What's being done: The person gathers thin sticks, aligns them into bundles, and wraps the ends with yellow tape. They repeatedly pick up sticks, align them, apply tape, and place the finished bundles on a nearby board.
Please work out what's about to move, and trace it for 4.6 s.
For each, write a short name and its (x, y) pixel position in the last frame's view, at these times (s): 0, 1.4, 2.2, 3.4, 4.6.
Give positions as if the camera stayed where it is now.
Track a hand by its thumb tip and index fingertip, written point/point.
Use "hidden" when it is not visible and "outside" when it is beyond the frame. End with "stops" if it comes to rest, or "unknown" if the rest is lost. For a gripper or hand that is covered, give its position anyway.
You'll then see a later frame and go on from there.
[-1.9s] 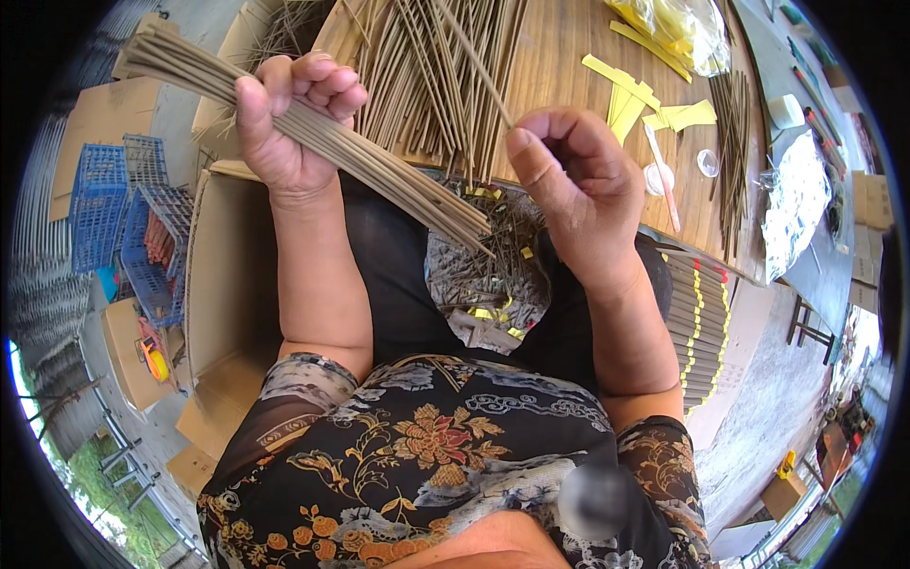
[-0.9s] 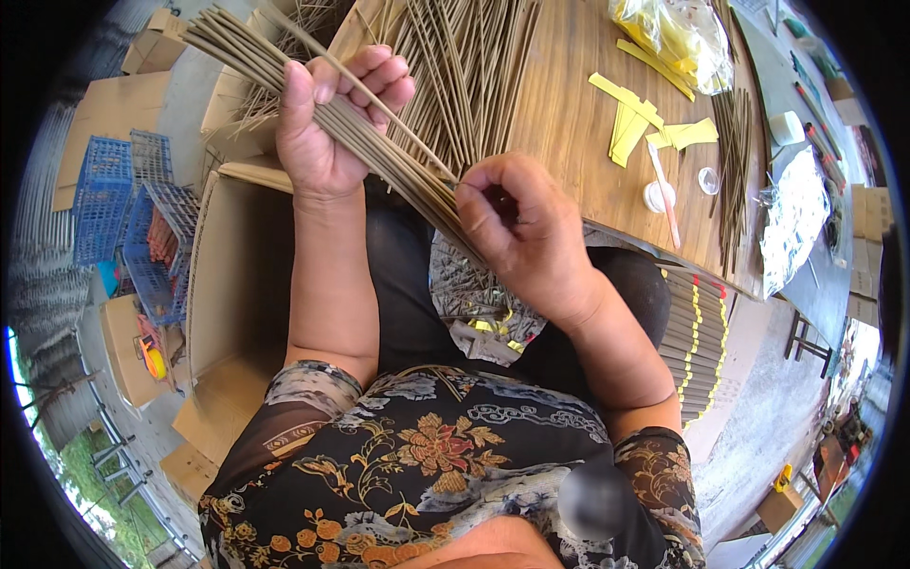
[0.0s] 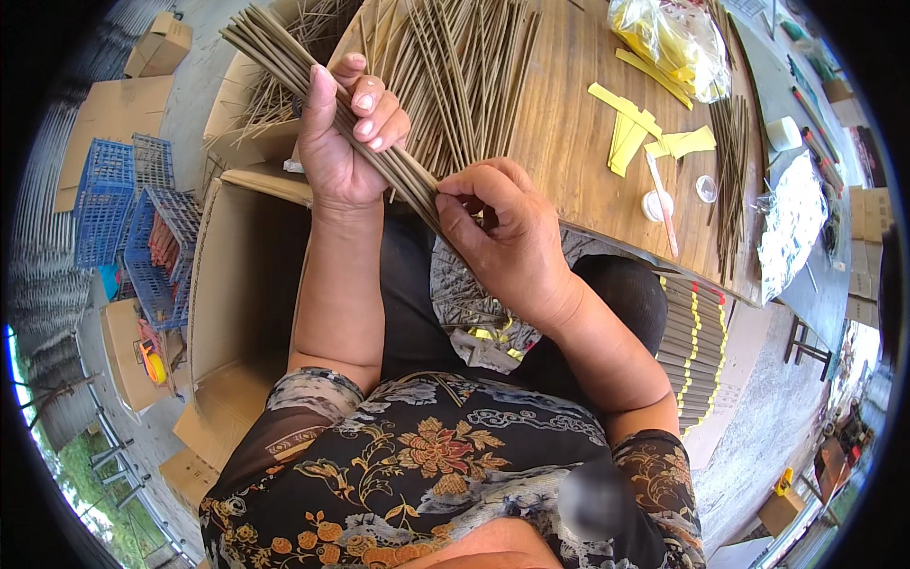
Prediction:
bundle of thin brown sticks: (358, 128) (530, 54) (522, 75) (523, 99) (546, 112)
left hand: (312, 70)/(345, 77) (629, 82)/(604, 84) outside outside (532, 92)/(531, 56)
right hand: (447, 210)/(453, 193) (507, 141)/(520, 113) (492, 181)/(513, 182) (495, 220)/(521, 218) (497, 215)/(520, 218)

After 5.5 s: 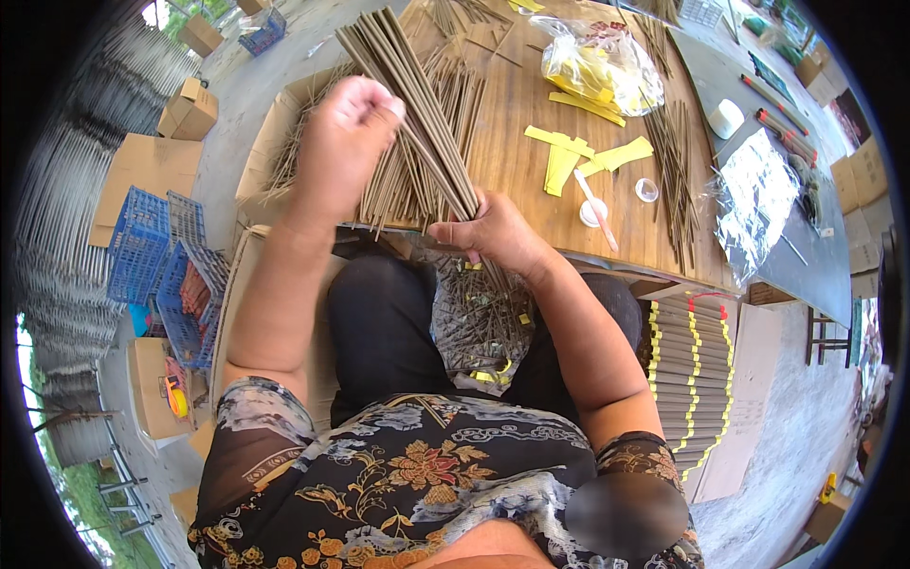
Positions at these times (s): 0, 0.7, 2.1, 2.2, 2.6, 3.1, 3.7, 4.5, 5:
bundle of thin brown sticks: (434, 145) (444, 148) (334, 198) (334, 197) (341, 191) (359, 192) (350, 186) (487, 100) (451, 107)
single thin brown stick: hidden hidden (427, 139) (427, 141) (412, 140) (348, 167) hidden hidden hidden
left hand: (400, 105)/(395, 108) (242, 85)/(219, 78) (299, 146)/(305, 164) (301, 146)/(307, 163) (311, 140)/(321, 157) (324, 139)/(340, 152) (334, 135)/(340, 149) (526, 111)/(516, 111) (473, 74)/(467, 85)
right hand: (435, 231)/(452, 225) (427, 222)/(445, 222) (416, 179)/(440, 172) (421, 175)/(441, 172) (419, 155)/(435, 160) (387, 215)/(394, 210) (388, 223)/(397, 204) (465, 158)/(472, 136) (447, 181)/(457, 176)

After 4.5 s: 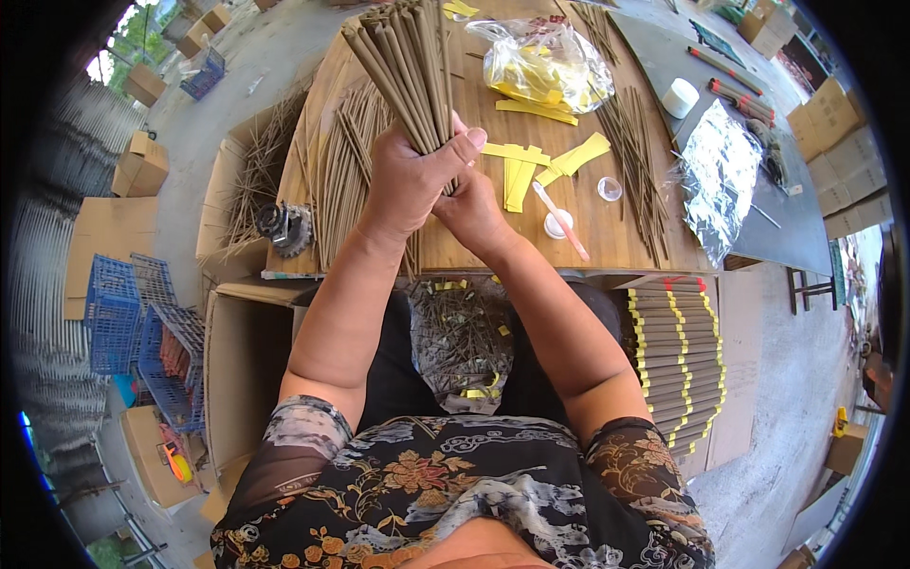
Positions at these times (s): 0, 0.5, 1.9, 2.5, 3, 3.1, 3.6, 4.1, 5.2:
bundle of thin brown sticks: (431, 128) (394, 145) (380, 191) (383, 232) (374, 227) (378, 228) (381, 243) (378, 238) (366, 229)
left hand: (474, 137)/(463, 140) (412, 108)/(407, 120) (369, 123)/(371, 141) (350, 149)/(353, 176) (347, 153)/(354, 178) (351, 153)/(354, 180) (335, 156)/(339, 183) (332, 156)/(341, 176) (337, 159)/(345, 183)
right hand: (417, 192)/(421, 166) (402, 224)/(412, 215) (397, 257)/(419, 263) (385, 283)/(406, 285) (387, 275)/(411, 279) (393, 271)/(415, 270) (383, 287)/(401, 294) (383, 283)/(409, 289) (382, 281)/(410, 285)

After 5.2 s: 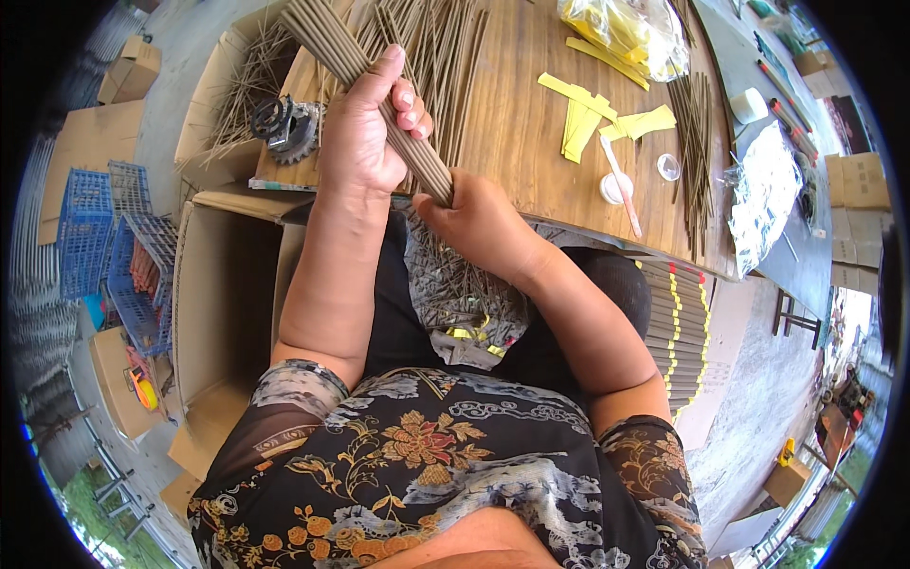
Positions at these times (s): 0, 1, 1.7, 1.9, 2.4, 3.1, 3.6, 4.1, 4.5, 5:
bundle of thin brown sticks: (405, 142) (398, 139) (385, 124) (387, 127) (349, 134) (319, 135) (391, 156) (394, 158) (392, 144) (385, 143)
slightly curved brown stick: hidden hidden hidden (419, 156) (407, 190) (495, 95) (527, 105) (527, 105) (527, 105) (536, 104)
left hand: (386, 47)/(393, 79) (366, 47)/(369, 96) (382, 51)/(389, 90) (387, 55)/(393, 90) (305, 50)/(318, 85) (258, 64)/(269, 95) (373, 62)/(373, 104) (358, 56)/(361, 101) (359, 60)/(371, 103) unknown
right hand: (410, 209)/(441, 219) (418, 211)/(439, 212) (435, 183)/(457, 173) (436, 187)/(458, 181) (431, 207)/(445, 202) (504, 129)/(512, 138) (380, 208)/(399, 228) (393, 218)/(416, 230) (401, 205)/(428, 202) (523, 127)/(546, 136)

